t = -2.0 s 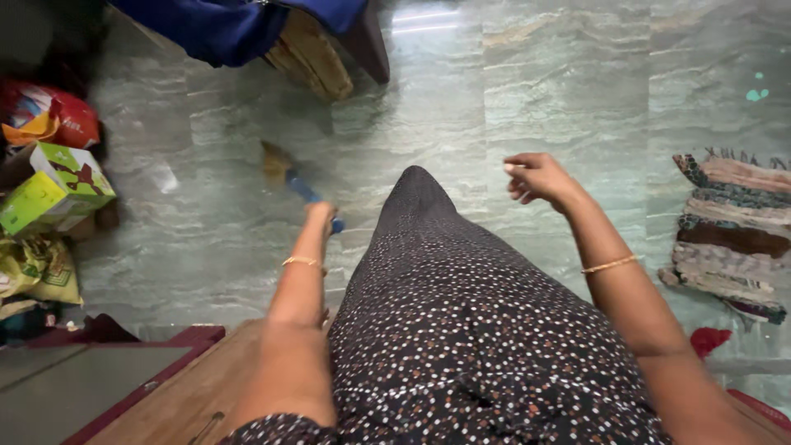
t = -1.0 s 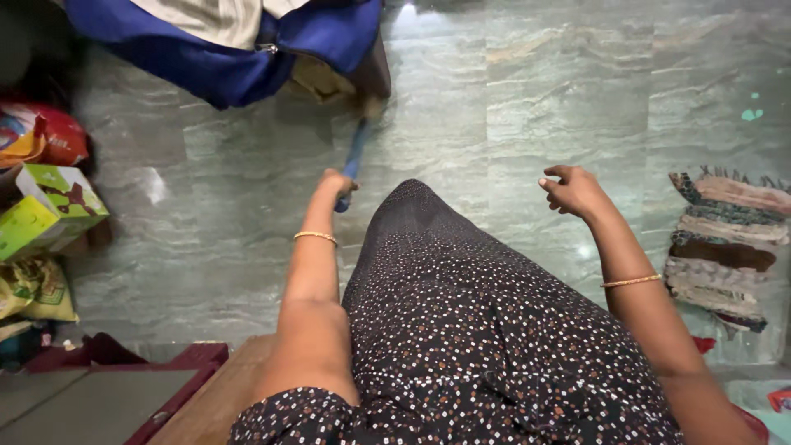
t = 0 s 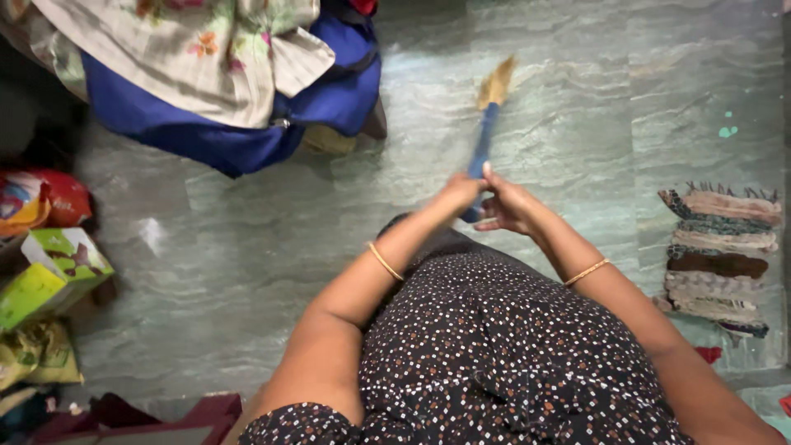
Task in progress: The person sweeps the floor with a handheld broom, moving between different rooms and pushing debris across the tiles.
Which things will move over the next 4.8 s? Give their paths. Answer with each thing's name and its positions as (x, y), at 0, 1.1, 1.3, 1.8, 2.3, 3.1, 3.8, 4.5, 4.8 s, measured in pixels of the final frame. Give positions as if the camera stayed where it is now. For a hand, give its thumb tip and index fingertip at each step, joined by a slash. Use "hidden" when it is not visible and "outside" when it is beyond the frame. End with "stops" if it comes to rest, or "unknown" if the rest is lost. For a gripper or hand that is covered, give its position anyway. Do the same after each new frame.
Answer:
straw broom with blue handle: (487, 131) (402, 70) (398, 73) outside (529, 12) (518, 76) (530, 144) (575, 171) (555, 126)
left hand: (485, 182)/(480, 188) (385, 83)/(389, 88) (383, 100)/(386, 104) (408, 61)/(412, 67) (416, 51)/(424, 57) (412, 90)/(420, 95) (436, 122)/(446, 126) (470, 114)/(474, 120) (491, 112)/(495, 118)
right hand: (488, 170)/(476, 193) (433, 97)/(435, 97) (409, 97)/(412, 100) (480, 28)/(480, 31) (521, 38)/(520, 44) (516, 106)/(516, 109) (540, 184)/(539, 186) (592, 208)/(591, 211) (557, 195)/(558, 188)

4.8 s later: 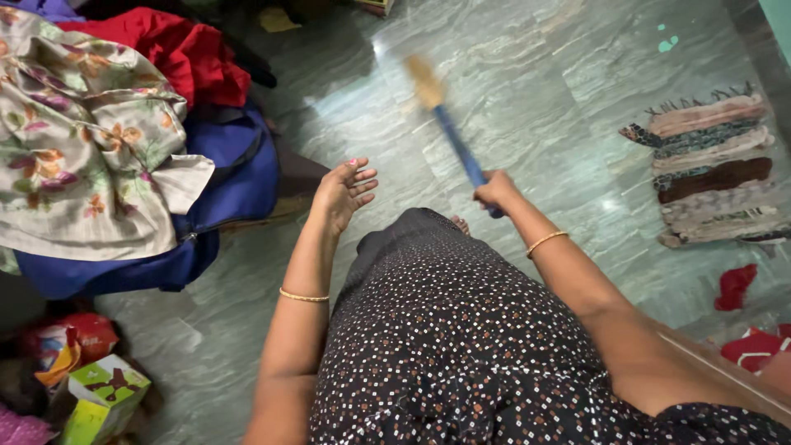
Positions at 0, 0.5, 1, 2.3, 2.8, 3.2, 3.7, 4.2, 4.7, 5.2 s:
straw broom with blue handle: (450, 131) (507, 125) (440, 131) outside outside outside outside (452, 99) (545, 94) (503, 69)
left hand: (352, 162)/(365, 161) (358, 150)/(369, 150) (377, 122)/(386, 123) outside outside outside outside outside outside outside
right hand: (477, 193)/(479, 186) (516, 170)/(518, 171) (476, 162)/(479, 162) (465, 11)/(467, 12) outside outside (537, 13)/(541, 19) (431, 84)/(431, 90) (471, 112)/(474, 119) (455, 92)/(452, 99)

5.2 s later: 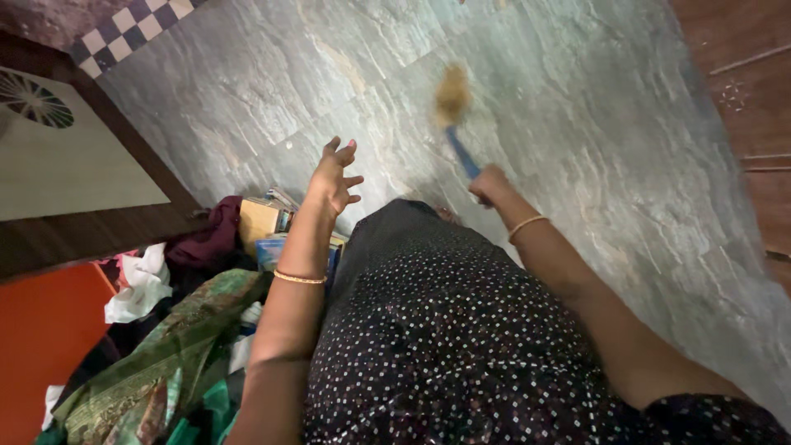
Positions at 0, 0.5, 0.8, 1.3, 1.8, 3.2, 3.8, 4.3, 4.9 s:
straw broom with blue handle: (454, 140) (618, 86) (527, 106) (568, 33) (483, 48) outside outside outside outside
right hand: (475, 187)/(481, 189) (599, 135)/(609, 136) (538, 149)/(543, 150) (584, 110)/(592, 105) (519, 100)/(525, 97) outside outside outside outside

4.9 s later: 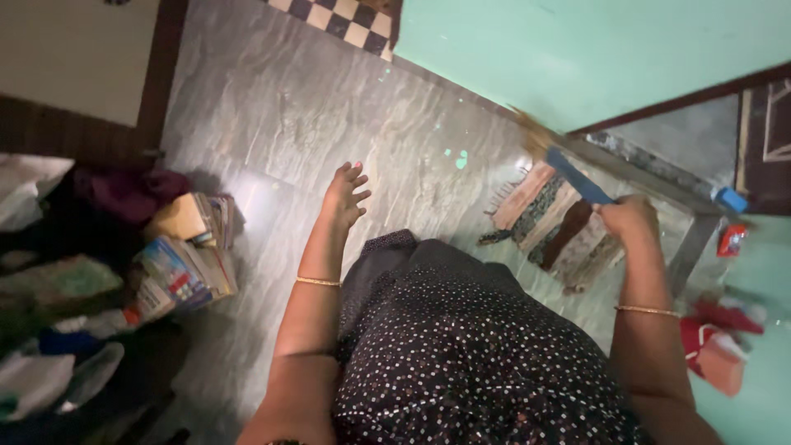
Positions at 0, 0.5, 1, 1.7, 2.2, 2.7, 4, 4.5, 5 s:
straw broom with blue handle: (565, 169) (453, 94) (465, 142) (488, 167) (397, 135) (394, 172) (364, 143) (507, 212) (381, 154)
left hand: (360, 164)/(348, 165) (365, 183)/(348, 185) (361, 243)/(346, 248) (338, 214)/(326, 217) (322, 213)/(313, 215) (303, 198)/(298, 199) (395, 269)/(385, 274) (463, 303)/(452, 304) (446, 276)/(434, 284)
right hand: (589, 206)/(600, 210) (524, 154)/(528, 140) (484, 149)/(489, 148) (532, 197)/(543, 200) (455, 174)/(463, 178) (442, 188)/(449, 192) (435, 119)/(436, 117) (507, 157)/(507, 152) (439, 135)/(438, 133)

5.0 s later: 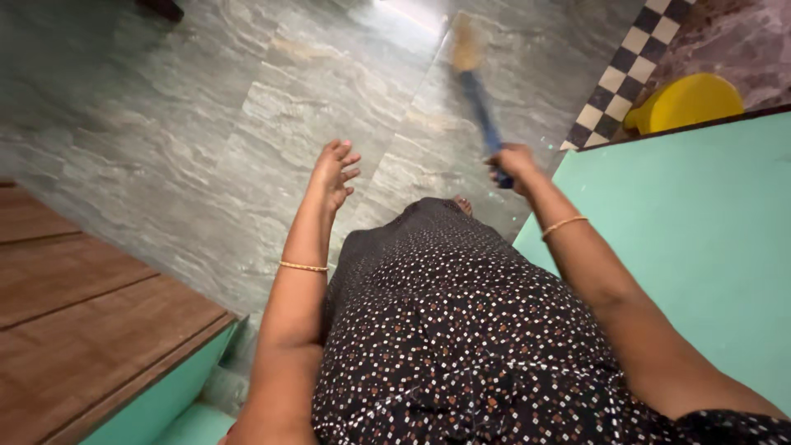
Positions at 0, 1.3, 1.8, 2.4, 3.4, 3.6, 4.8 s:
straw broom with blue handle: (475, 95) (525, 37) (423, 14) outside outside outside outside
left hand: (348, 143)/(338, 141) (405, 50)/(402, 61) outside outside outside outside outside
right hand: (489, 158)/(490, 159) (521, 73)/(522, 78) (460, 43)/(464, 50) outside/(491, 1) outside outside outside

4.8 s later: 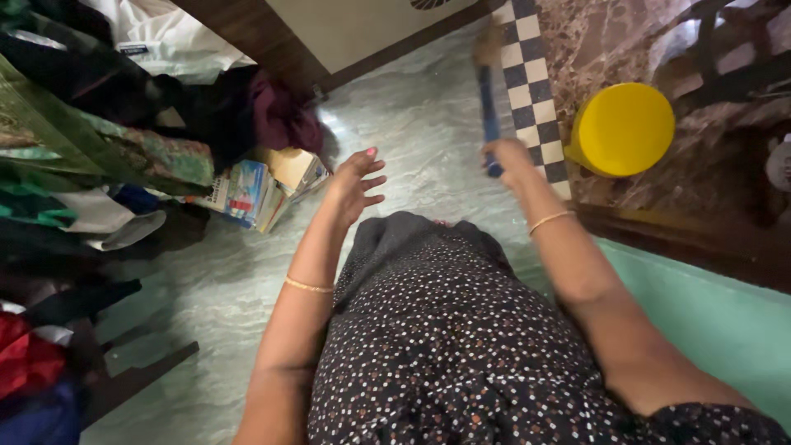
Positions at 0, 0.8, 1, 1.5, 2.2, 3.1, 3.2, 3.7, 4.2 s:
straw broom with blue handle: (487, 94) (483, 131) (424, 181) (536, 147) (516, 165) (506, 221) (491, 208) (448, 116) (391, 182)
left hand: (370, 154)/(374, 154) (364, 169)/(374, 169) (373, 170)/(384, 170) (376, 174)/(386, 174) (389, 174)/(402, 173) (383, 175)/(395, 175) (391, 176)/(401, 175) (448, 170)/(443, 182) (394, 219)/(391, 220)
right hand: (483, 150)/(485, 149) (466, 196)/(468, 194) (470, 228)/(471, 225) (514, 209)/(515, 208) (523, 247)/(533, 235) (494, 236)/(493, 239) (485, 218)/(486, 223) (442, 195)/(441, 186) (559, 180)/(550, 179)

